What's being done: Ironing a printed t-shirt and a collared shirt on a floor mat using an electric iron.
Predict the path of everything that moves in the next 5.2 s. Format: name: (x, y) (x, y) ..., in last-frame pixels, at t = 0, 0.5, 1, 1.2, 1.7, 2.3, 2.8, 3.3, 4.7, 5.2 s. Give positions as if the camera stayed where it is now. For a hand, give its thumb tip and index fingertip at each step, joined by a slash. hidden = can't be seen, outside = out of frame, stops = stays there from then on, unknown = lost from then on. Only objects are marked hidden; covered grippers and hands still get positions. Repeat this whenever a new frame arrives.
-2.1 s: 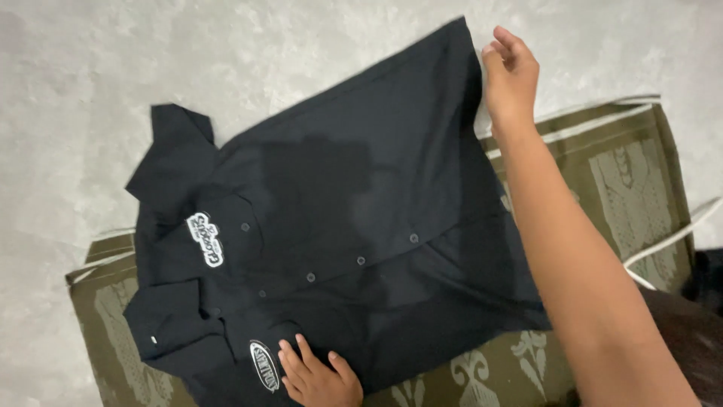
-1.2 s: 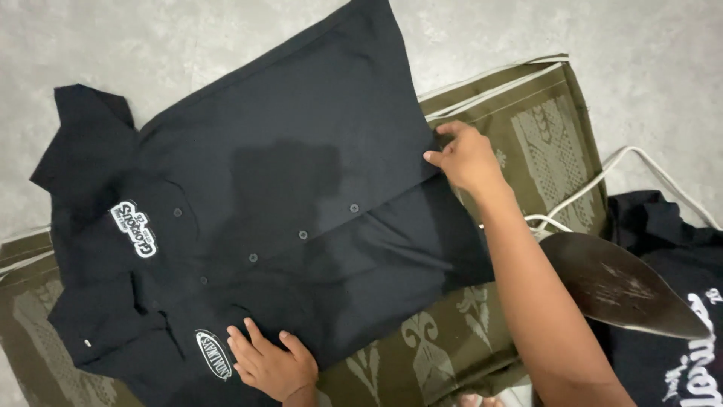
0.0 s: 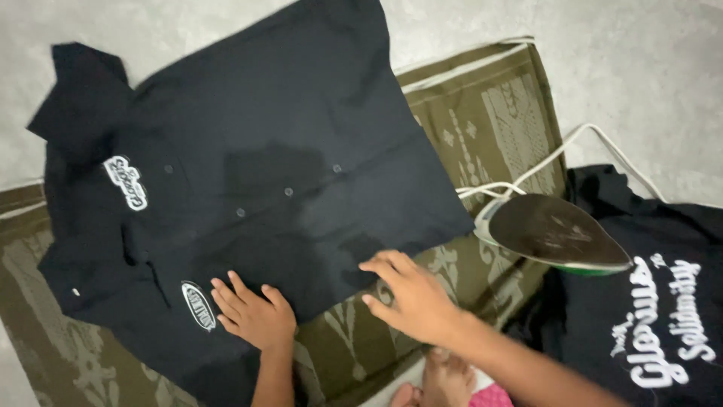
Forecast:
black collared shirt: (243, 181) (236, 180) (250, 178) (247, 183) (227, 191) (218, 215) (218, 219) (227, 246) (230, 221) (243, 205)
left hand: (265, 290)/(230, 276) (403, 281)/(397, 254) (400, 266)/(407, 249) (385, 281)/(387, 258) (218, 363)/(184, 360) outside outside outside (404, 306)/(400, 267) (368, 247)/(377, 240)
right hand: (371, 300)/(366, 267) (457, 243)/(455, 235) (471, 233)/(469, 247) (478, 243)/(472, 242) (459, 240)/(452, 247) (461, 242)/(461, 248) (323, 358)/(322, 356) outside (433, 289)/(429, 270) (411, 246)/(402, 230)

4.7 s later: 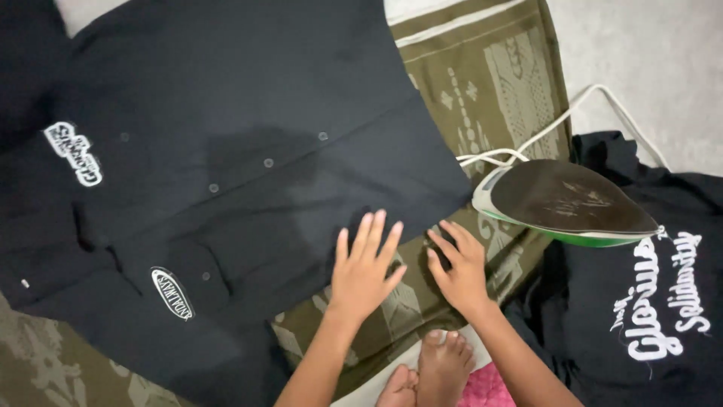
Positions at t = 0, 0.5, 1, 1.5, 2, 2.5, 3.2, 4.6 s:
black collared shirt: (215, 170) (230, 153) (222, 132) (240, 107) stops
white iron power cord: (525, 147) (525, 147) (491, 102) (525, 88) (525, 88) (506, 41) (494, 70) (557, 47)
left hand: (400, 266)/(399, 224) (366, 202)/(375, 197) (389, 220)/(388, 208) (415, 227)/(410, 196) (486, 114)/(475, 107) (454, 37)/(445, 39) (495, 56)/(489, 55) (550, 60)/(546, 41)
right hand: (430, 249)/(427, 229) (409, 205)/(402, 187) (471, 50)/(515, 27) (447, 253)/(441, 247) (592, 113)/(600, 83) (588, 49)/(586, 45) (512, 76)/(513, 53) (589, 45)/(600, 19)

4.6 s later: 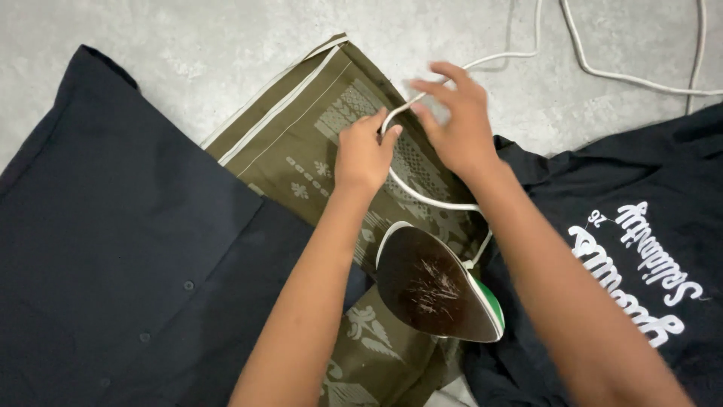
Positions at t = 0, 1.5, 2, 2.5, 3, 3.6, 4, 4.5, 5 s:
green and white electric iron: (436, 285) (288, 310) (285, 290) (288, 325) (315, 304) (336, 311) (320, 304) (315, 315) (280, 334)
white iron power cord: (407, 106) (329, 192) stops
left hand: (393, 134)/(385, 114) (448, 390)/(460, 381) (470, 385)/(482, 385) (457, 391)/(468, 392) outside/(432, 406) outside/(439, 395) outside/(439, 400) outside/(458, 403) outside
right hand: (416, 112)/(412, 88) (274, 359)/(257, 341) (277, 328)/(265, 301) (297, 372)/(288, 355) (331, 351)/(319, 329) (358, 350)/(344, 331) (318, 327)/(315, 295) (322, 332)/(311, 290) (259, 344)/(275, 289)

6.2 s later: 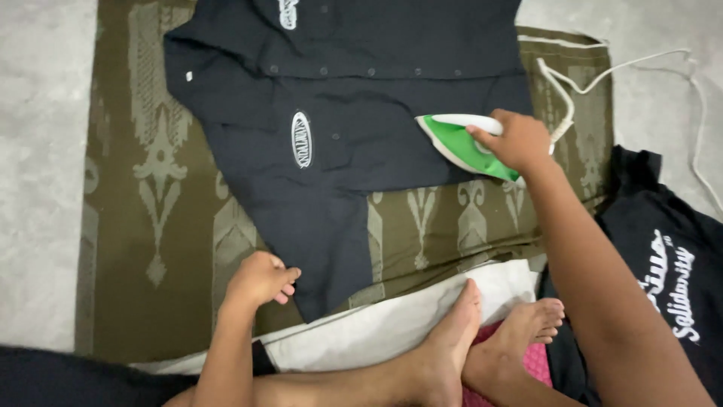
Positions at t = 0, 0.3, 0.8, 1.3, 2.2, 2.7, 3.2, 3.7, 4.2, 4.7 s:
black collared shirt: (350, 107) (350, 108) (346, 64) stops
green and white electric iron: (480, 145) (482, 143) (475, 141) (472, 136) (463, 137) (453, 111) (440, 101) (474, 96) (474, 106) (462, 100)
left hand: (295, 275)/(288, 284) (284, 279)/(276, 289) (289, 257)/(270, 275) (470, 325)/(471, 316) (341, 263)/(340, 260) (341, 230)/(331, 235) (296, 215)/(286, 219) (300, 228)/(288, 230) stops
right hand: (471, 131)/(494, 131) (475, 129)/(497, 128) (470, 124)/(493, 126) (467, 123)/(487, 122) (458, 131)/(477, 121) (440, 100)/(472, 104) (433, 89)/(467, 92) (465, 76)/(495, 89) (466, 100)/(502, 95) (453, 94)/(488, 96)

